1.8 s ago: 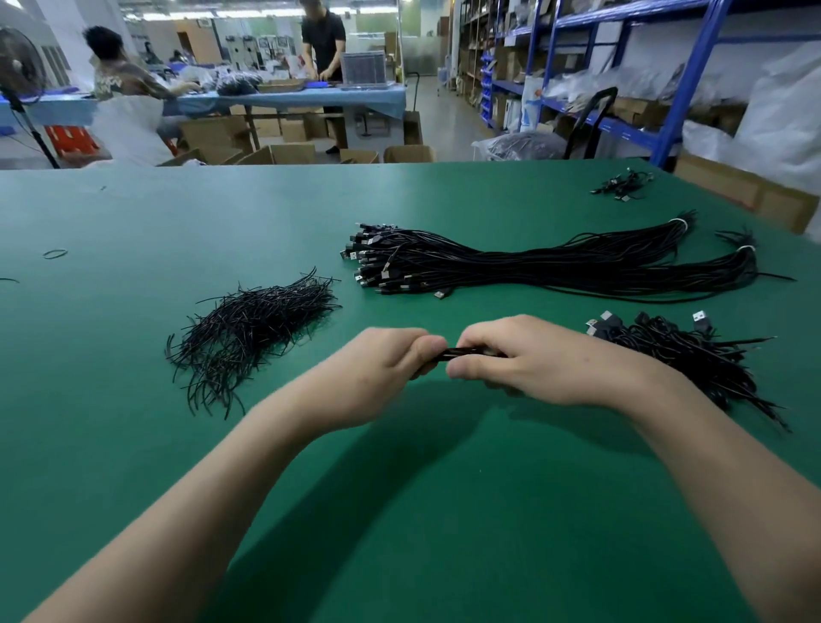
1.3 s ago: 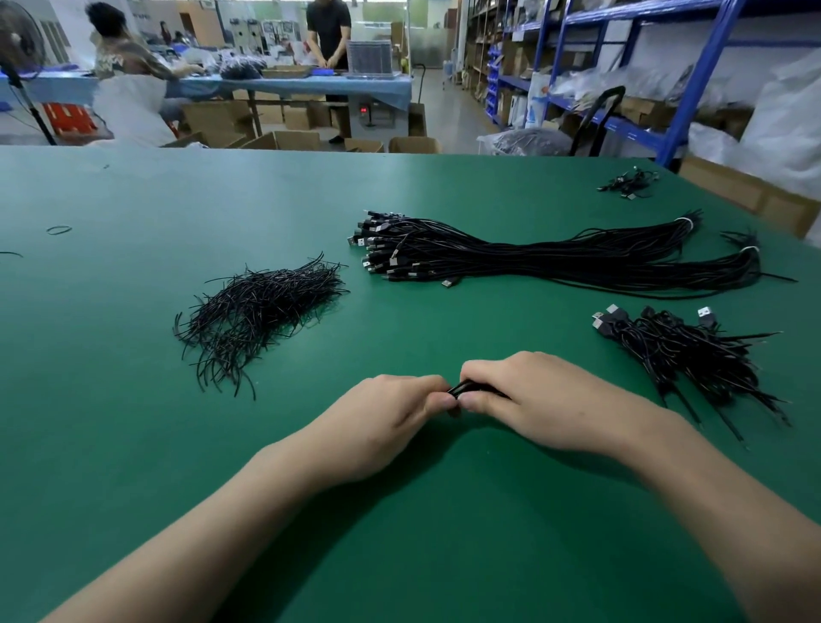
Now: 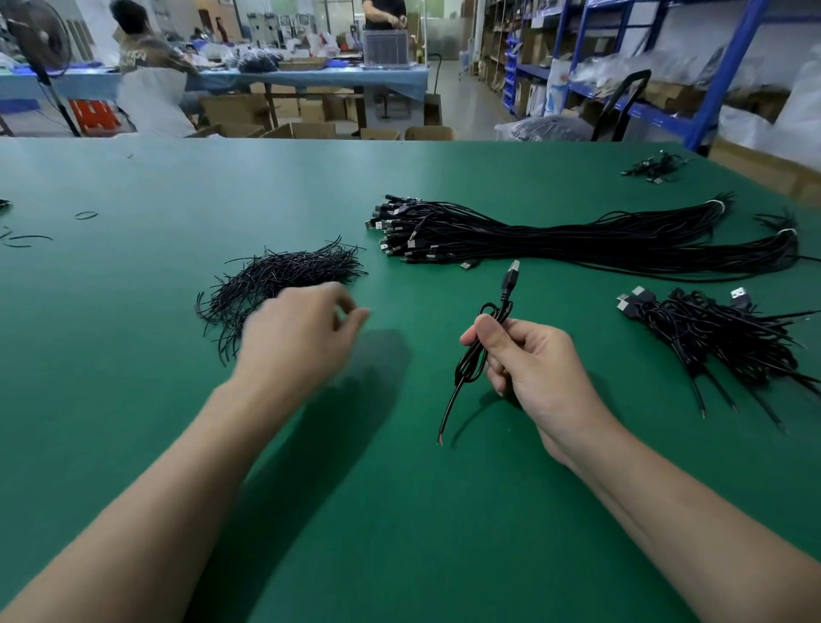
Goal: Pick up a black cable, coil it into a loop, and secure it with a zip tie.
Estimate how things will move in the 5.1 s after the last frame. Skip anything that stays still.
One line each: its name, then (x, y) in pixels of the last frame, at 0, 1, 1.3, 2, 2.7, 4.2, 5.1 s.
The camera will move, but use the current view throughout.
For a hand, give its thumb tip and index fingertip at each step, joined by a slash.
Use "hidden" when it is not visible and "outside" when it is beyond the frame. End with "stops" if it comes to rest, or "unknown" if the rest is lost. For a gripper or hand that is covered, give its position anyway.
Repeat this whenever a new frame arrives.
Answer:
black twist tie: hidden hidden hidden hidden (313, 307) (464, 353) (466, 361)
left hand: (366, 306)/(351, 313) (265, 339)/(275, 331) (275, 323)/(282, 324) (287, 294)/(293, 290) (311, 300)/(322, 295) (457, 354)/(454, 336) (464, 364)/(462, 335)
right hand: (480, 315)/(462, 342) (474, 322)/(460, 353) (473, 324)/(459, 353) (478, 324)/(462, 350) (476, 326)/(458, 348) (468, 332)/(462, 352) (465, 338)/(470, 340)

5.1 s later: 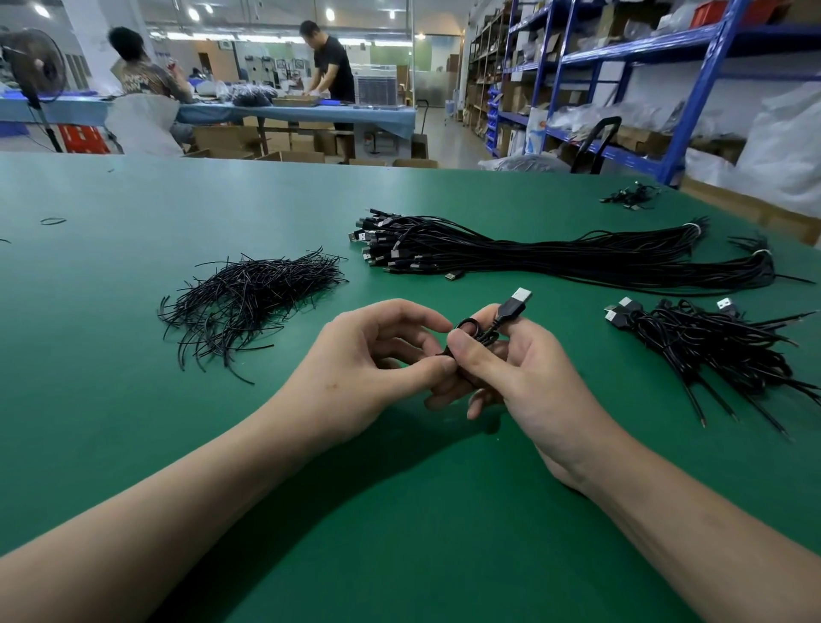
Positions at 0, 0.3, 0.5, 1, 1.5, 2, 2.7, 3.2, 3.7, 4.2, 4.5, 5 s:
black USB cable: (462, 347) (457, 356) (449, 351) (442, 347) (442, 349) (432, 341) (420, 334) (446, 333) (445, 324) (439, 339) (448, 336) (460, 336)
black twist tie: (452, 360) (447, 365) (436, 365) (438, 362) (439, 363) (442, 346) (435, 345) (449, 348) (452, 337) (444, 352) (458, 343) (468, 331)
left hand: (450, 363)/(447, 333) (439, 374)/(458, 348) (431, 373)/(445, 362) (435, 362)/(449, 353) (429, 365)/(444, 350) (437, 346)/(440, 337) (424, 341)/(438, 331) (437, 350)/(450, 333) (437, 337)/(446, 312) (441, 352)/(453, 324) (441, 345)/(458, 318) (457, 332)/(449, 298)
right hand: (451, 332)/(457, 338) (448, 331)/(460, 342) (439, 358)/(454, 332) (439, 365)/(450, 317) (438, 366)/(448, 310) (441, 354)/(457, 319) (443, 345)/(437, 355) (447, 342)/(450, 378) (453, 341)/(452, 359) (442, 362)/(449, 369) (458, 321)/(459, 366) (469, 314)/(483, 366)

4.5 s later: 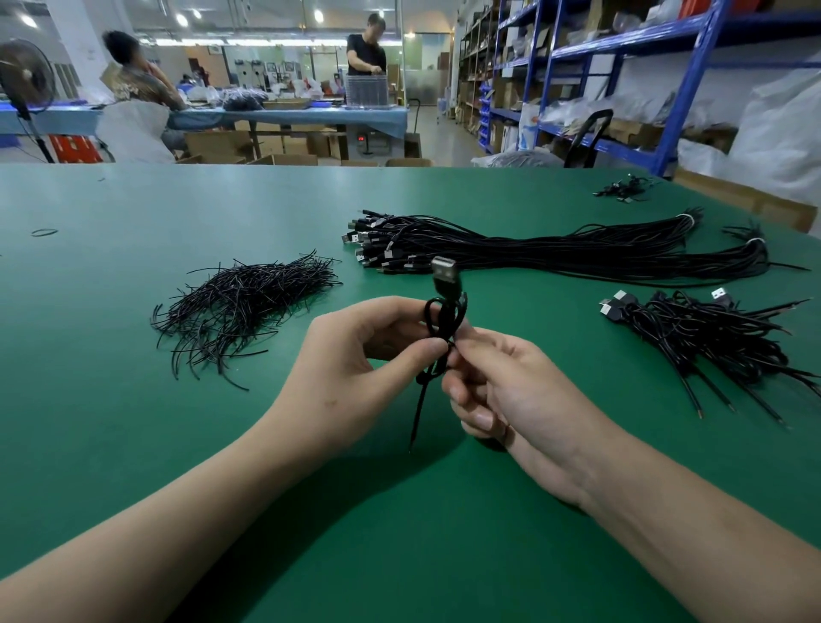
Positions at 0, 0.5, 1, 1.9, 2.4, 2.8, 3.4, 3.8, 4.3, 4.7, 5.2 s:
black USB cable: (440, 337) (452, 336) (459, 346) (465, 339) (469, 354) (456, 347) (476, 344) (460, 350) (441, 369) (463, 360) (453, 357)
black twist tie: (450, 343) (461, 331) (466, 334) (468, 331) (468, 344) (465, 338) (473, 338) (468, 336) hidden hidden hidden
left hand: (434, 345)/(449, 318) (450, 332)/(440, 298) (449, 372)/(466, 321) (455, 344)/(439, 290) (460, 369)/(461, 312) (460, 338)/(449, 379) (450, 357)/(439, 311) (470, 341)/(457, 375) (466, 334)/(461, 376) (461, 366)/(456, 334) (453, 328)/(450, 386)
right hand: (449, 321)/(452, 366) (461, 313)/(477, 366) (466, 317)/(481, 367) (472, 303)/(501, 354) (464, 305)/(460, 357) (462, 308)/(492, 366) (472, 303)/(495, 359) (468, 303)/(473, 365) (454, 311)/(492, 366) (460, 320)/(454, 371) (458, 312)/(496, 367)

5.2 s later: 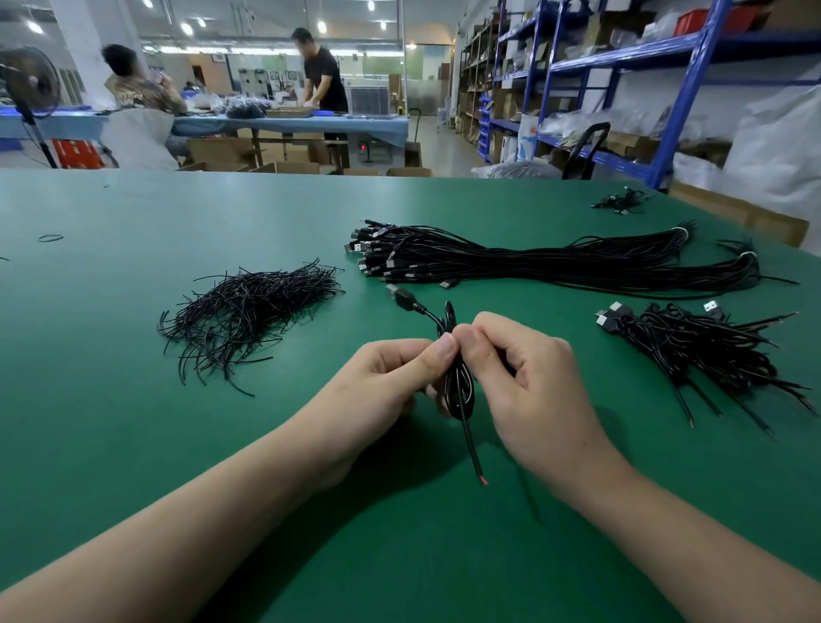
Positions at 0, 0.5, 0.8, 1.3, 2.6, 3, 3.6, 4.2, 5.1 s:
black USB cable: (455, 366) (453, 354) (515, 337) (635, 319) hidden hidden hidden hidden hidden
black USB cable: hidden hidden hidden hidden (447, 213) (470, 243) (467, 277) (521, 205) (469, 183)
left hand: (456, 338)/(452, 394) (461, 339)/(447, 389) (493, 325)/(459, 355) (445, 276)/(443, 272) (362, 207)/(382, 199) (452, 255)/(427, 258) (469, 250)/(483, 261) (470, 171)/(480, 182) (425, 136)/(439, 133)
right hand: (460, 324)/(496, 376) (453, 311)/(454, 357) (498, 312)/(515, 340) (624, 307)/(650, 294) (494, 278)/(523, 242) (470, 215)/(433, 222) (458, 279)/(473, 313) (546, 227)/(571, 275) (485, 206)/(524, 244)

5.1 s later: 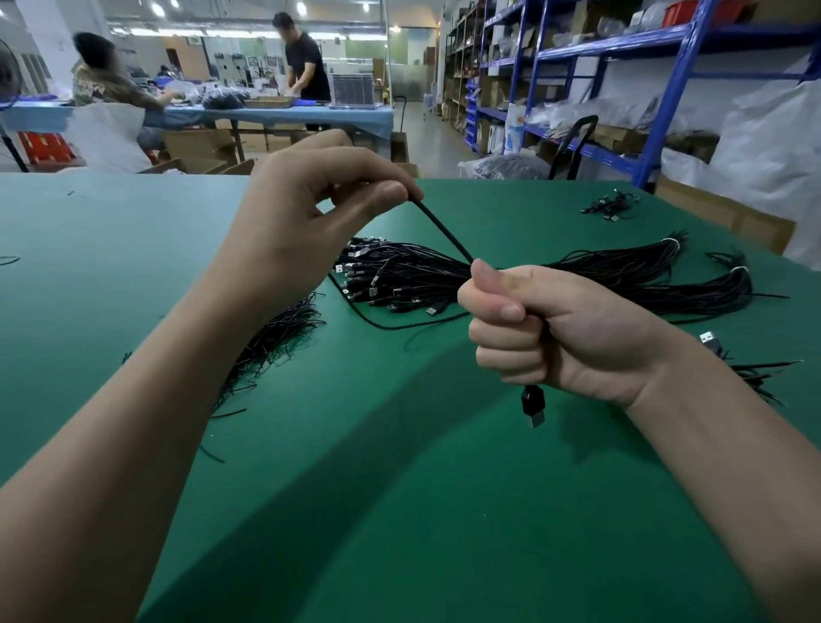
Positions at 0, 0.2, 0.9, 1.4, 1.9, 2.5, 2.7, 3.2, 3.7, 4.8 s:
black USB cable: (452, 240) (458, 248) (566, 259) (566, 278) (509, 303) (574, 276) (577, 274) (507, 315) (554, 254) (524, 341)
left hand: (402, 185)/(417, 182) (418, 204)/(433, 209) (497, 302)/(513, 305) (531, 306)/(507, 324) (510, 222)/(445, 244) (526, 297)/(540, 320) (543, 320)/(521, 344) (501, 238)/(442, 258) (510, 305)/(509, 338) (510, 315)/(504, 309)
right hand: (470, 266)/(514, 316) (461, 274)/(499, 330) (563, 186)/(531, 219) (583, 202)/(532, 215) (500, 223)/(478, 345) (571, 158)/(556, 188) (586, 187)/(544, 214) (505, 219)/(478, 351) (558, 175)/(526, 204) (512, 348)/(509, 367)

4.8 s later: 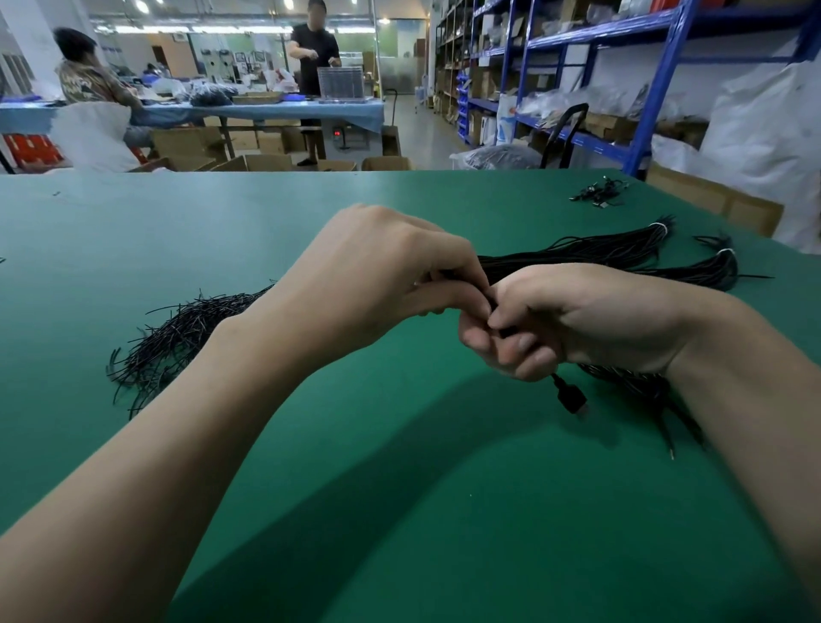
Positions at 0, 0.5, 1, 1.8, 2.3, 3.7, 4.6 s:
black USB cable: (503, 321) (493, 301) (459, 225) (480, 282) (437, 368) (423, 385) (465, 371)
left hand: (488, 295)/(483, 290) (482, 287)/(462, 293) (430, 208)/(418, 222) (479, 287)/(472, 286) (412, 335)/(430, 351) (414, 357)/(431, 381) (223, 385)/(227, 390)
right hand: (492, 328)/(488, 347) (472, 328)/(464, 339) (530, 158)/(542, 187) (485, 243)/(460, 266) (419, 347)/(425, 381) (420, 392)/(427, 432) (464, 371)/(467, 412)

